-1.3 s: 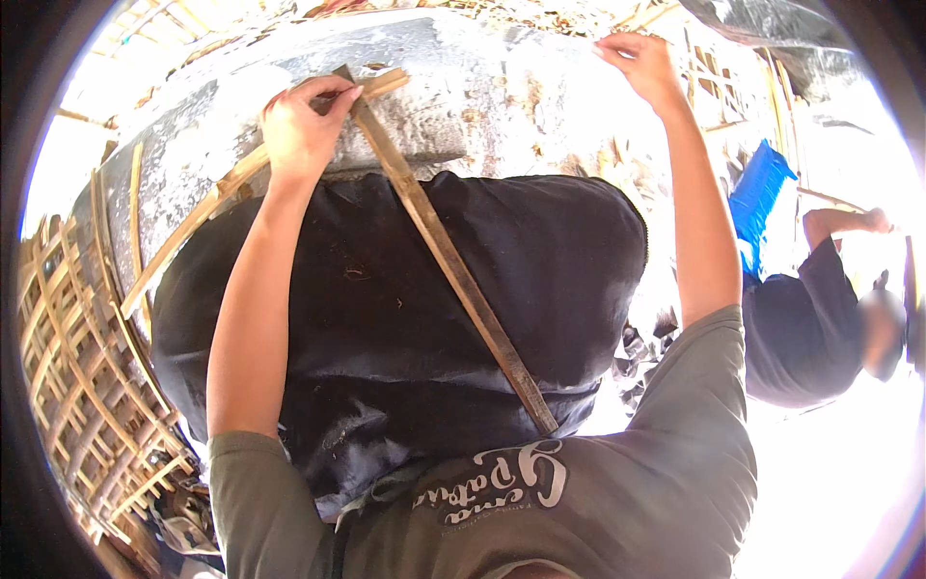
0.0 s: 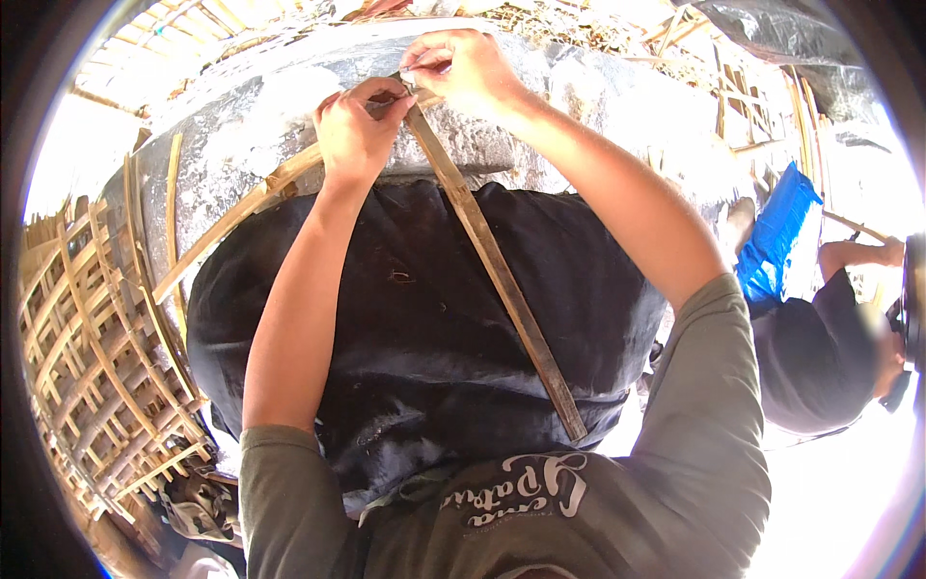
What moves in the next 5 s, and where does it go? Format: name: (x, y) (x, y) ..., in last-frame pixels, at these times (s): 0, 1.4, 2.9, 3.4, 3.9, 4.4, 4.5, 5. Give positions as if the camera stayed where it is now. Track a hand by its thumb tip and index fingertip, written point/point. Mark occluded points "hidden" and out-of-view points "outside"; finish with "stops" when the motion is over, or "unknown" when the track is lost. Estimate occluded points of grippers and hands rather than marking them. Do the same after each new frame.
small metal nail: (407, 78) (459, 237) (422, 85) (413, 83) stops
left hand: (413, 99)/(401, 94) (419, 93)/(407, 78) (437, 113)/(408, 71) (429, 111)/(407, 65) (432, 110)/(405, 67) (426, 109)/(406, 64) (428, 109)/(405, 65) (424, 107)/(408, 76)
right hand: (410, 75)/(407, 66) (471, 229)/(476, 212) (426, 81)/(431, 79) (422, 83)/(422, 79) stops

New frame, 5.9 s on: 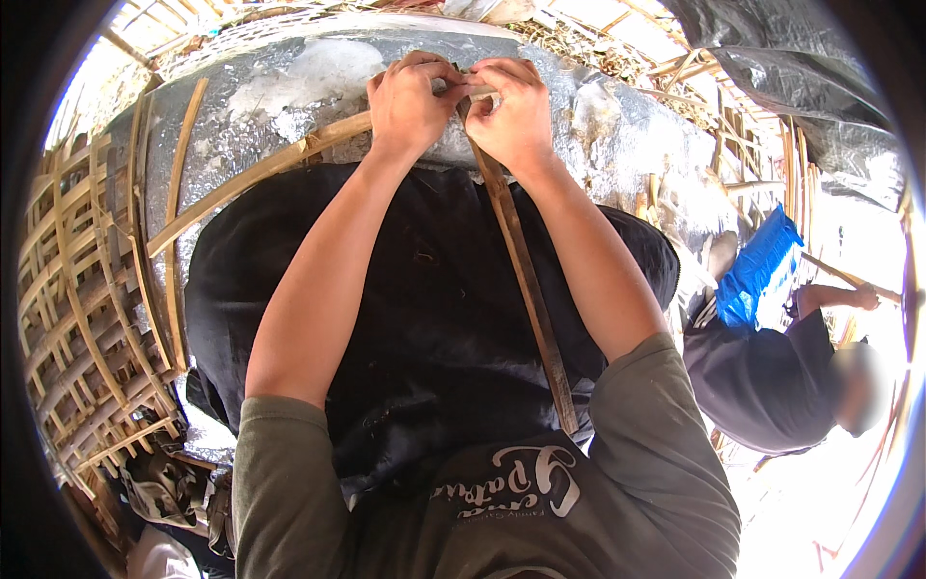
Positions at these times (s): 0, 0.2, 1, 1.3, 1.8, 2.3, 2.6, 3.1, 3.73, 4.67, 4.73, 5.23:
ball-peen hammer with wooden handle: hidden hidden hidden hidden hidden (616, 352) (619, 355) (617, 359) (704, 354) (557, 95) (556, 94) (574, 132)
dark brown bamboo strip: (515, 246) (515, 248) (517, 259) (511, 254) (479, 256) (466, 252) (469, 256) (469, 250) (493, 257) (512, 250) stops
pale bamboo strip: (298, 151) (300, 148) (300, 145) (297, 145) (303, 138) (312, 133) (310, 134) (306, 135) (295, 144) stops
left hand: (462, 89)/(456, 81) (461, 87)/(450, 81) (457, 81)/(444, 81) (455, 81)/(444, 81) (444, 76)/(430, 75) (440, 76)/(424, 73) (441, 76)/(426, 73) (439, 76)/(426, 74) (449, 81)/(437, 79) (461, 90)/(453, 91) (462, 93)/(455, 94) (454, 88)/(447, 88)
right hand: (487, 99)/(471, 81) (478, 100)/(466, 78) (537, 376)/(564, 345) (535, 383)/(561, 350) (633, 363)/(651, 345) (595, 372)/(609, 355) (597, 372)/(611, 357) (616, 369)/(615, 370) (702, 355)/(699, 346) (563, 114)/(562, 97) (561, 116)/(559, 95) (567, 134)/(560, 141)

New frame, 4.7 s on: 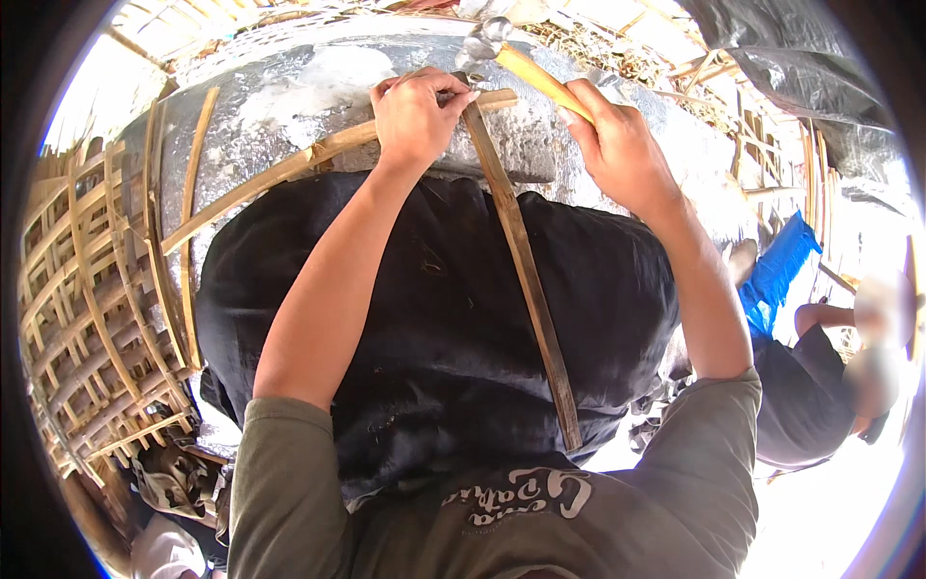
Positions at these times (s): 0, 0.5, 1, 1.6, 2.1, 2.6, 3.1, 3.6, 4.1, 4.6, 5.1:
ball-peen hammer with wooden handle: (563, 94) (581, 134) (595, 314) (596, 317) (629, 244) (564, 100) (571, 96) (550, 111) (544, 113) (540, 113) (549, 117)
right hand: (569, 118)/(566, 96) (574, 136)/(567, 143) (595, 321)/(577, 308) (597, 320)/(572, 310) (617, 266)/(608, 250) (564, 114)/(573, 108) (564, 108)/(569, 103) (551, 123)/(560, 117) (548, 127)/(554, 119) (545, 123)/(552, 118) (546, 133)/(554, 116)

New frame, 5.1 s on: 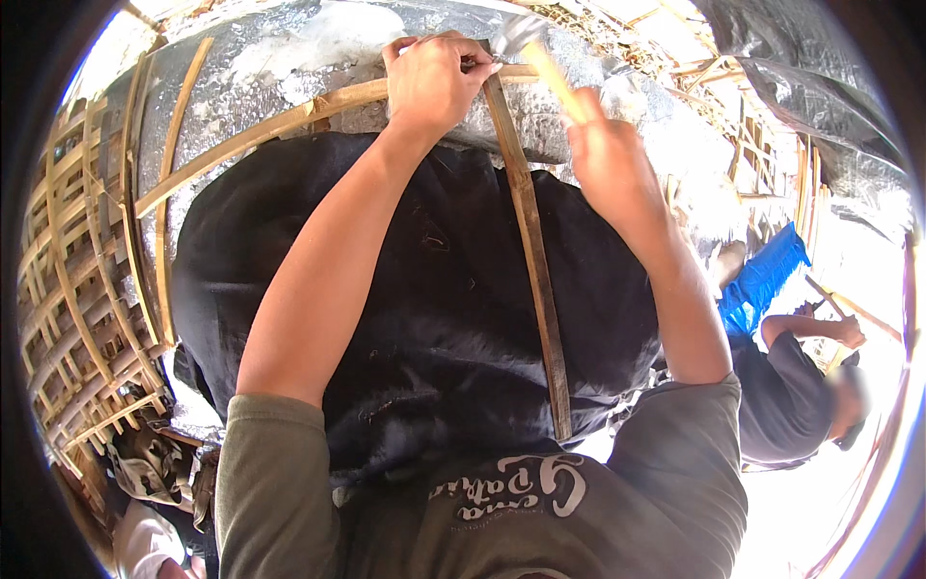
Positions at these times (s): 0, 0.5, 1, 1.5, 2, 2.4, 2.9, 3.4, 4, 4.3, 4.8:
ball-peen hammer with wooden handle: (573, 104) (562, 109) (560, 109) (603, 176) (585, 260) (560, 256) (554, 256) (548, 255) stops
dark brown bamboo strip: (531, 234) (531, 235) (530, 234) (528, 239) (530, 253) (520, 248) stops
pale bamboo strip: (308, 111) (307, 111) (304, 112) (308, 115) (313, 112) (306, 116) (300, 117) (301, 126) (301, 131) (299, 128) (306, 126)
left hand: (491, 67)/(477, 67) (488, 66)/(474, 66) (493, 68)/(478, 67) (487, 69)/(476, 68) (492, 76)/(480, 52) (471, 75)/(459, 44) (447, 88)/(412, 44) (430, 89)/(417, 41) (425, 91)/(438, 48) (415, 91)/(432, 68) (464, 93)/(490, 59)
right hand: (568, 120)/(578, 103) (561, 124)/(574, 111) (559, 129)/(570, 118) (589, 149)/(580, 182) (566, 251)/(577, 238) (540, 245)/(563, 246) (538, 247)/(556, 233) (531, 252)/(547, 229) stops

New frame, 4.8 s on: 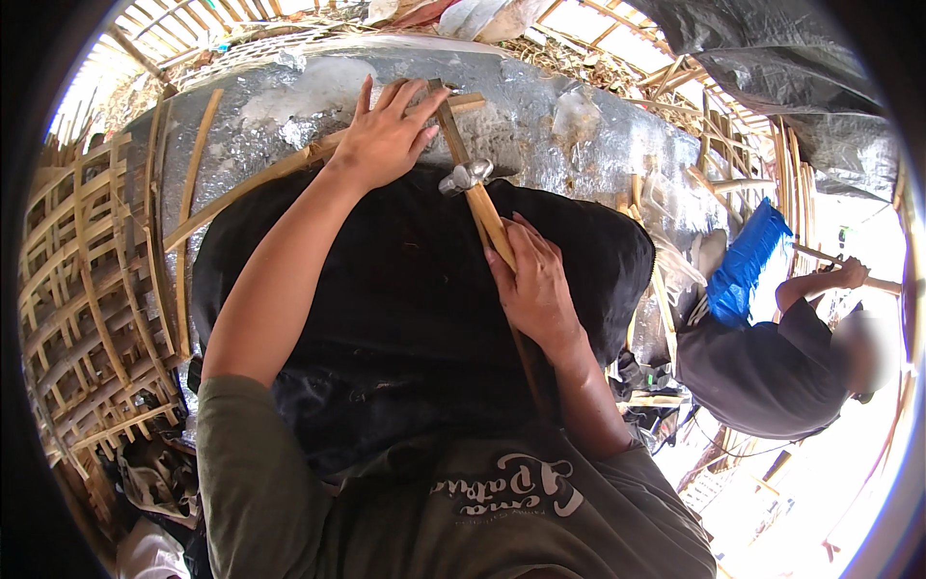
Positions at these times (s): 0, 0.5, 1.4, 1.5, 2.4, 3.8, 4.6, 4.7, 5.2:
ball-peen hammer with wooden handle: (503, 250) (503, 250) (503, 249) (503, 249) (501, 253) (503, 257) (527, 92) (522, 99) (535, 95)
left hand: (427, 124)/(445, 93) (446, 148)/(462, 111) (459, 139)/(435, 73) (460, 140)/(433, 75) (461, 136)/(437, 70) (463, 143)/(445, 78) stops
right hand: (493, 251)/(503, 227) (494, 253)/(503, 227) (493, 253)/(501, 229) (494, 254)/(502, 229) (495, 257)/(499, 232) (498, 266)/(504, 244) (509, 99)/(524, 98) (510, 104)/(523, 103) (515, 103)/(529, 105)

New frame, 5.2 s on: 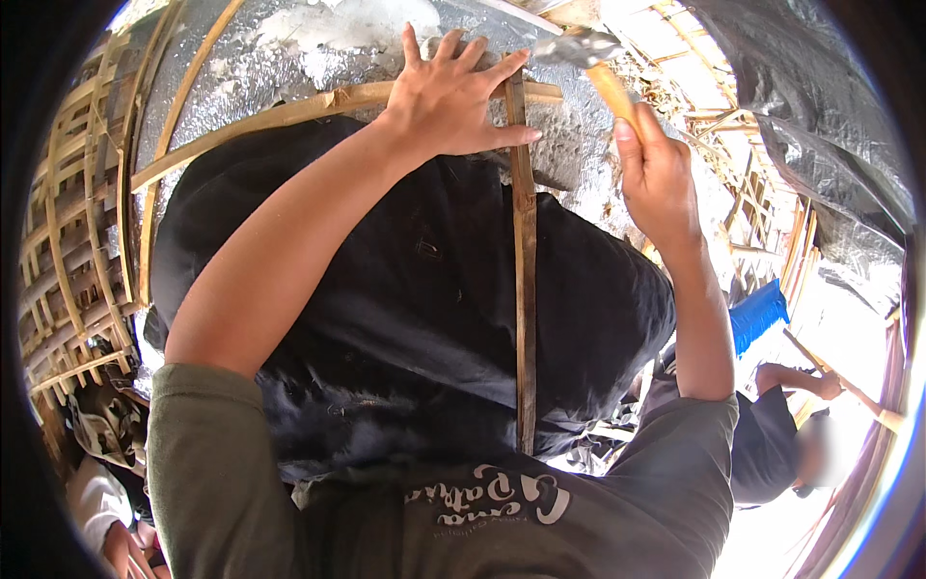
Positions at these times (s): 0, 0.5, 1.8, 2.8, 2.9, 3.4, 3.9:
ball-peen hammer with wooden handle: (631, 122) (616, 109) (603, 131) (609, 123) (620, 133) (613, 116) (618, 120)
right hand: (606, 122)/(617, 128) (605, 113)/(613, 121) (595, 135)/(602, 136) (601, 138)/(602, 129) (591, 138)/(595, 135) (594, 128)/(597, 125) (596, 131)/(599, 128)

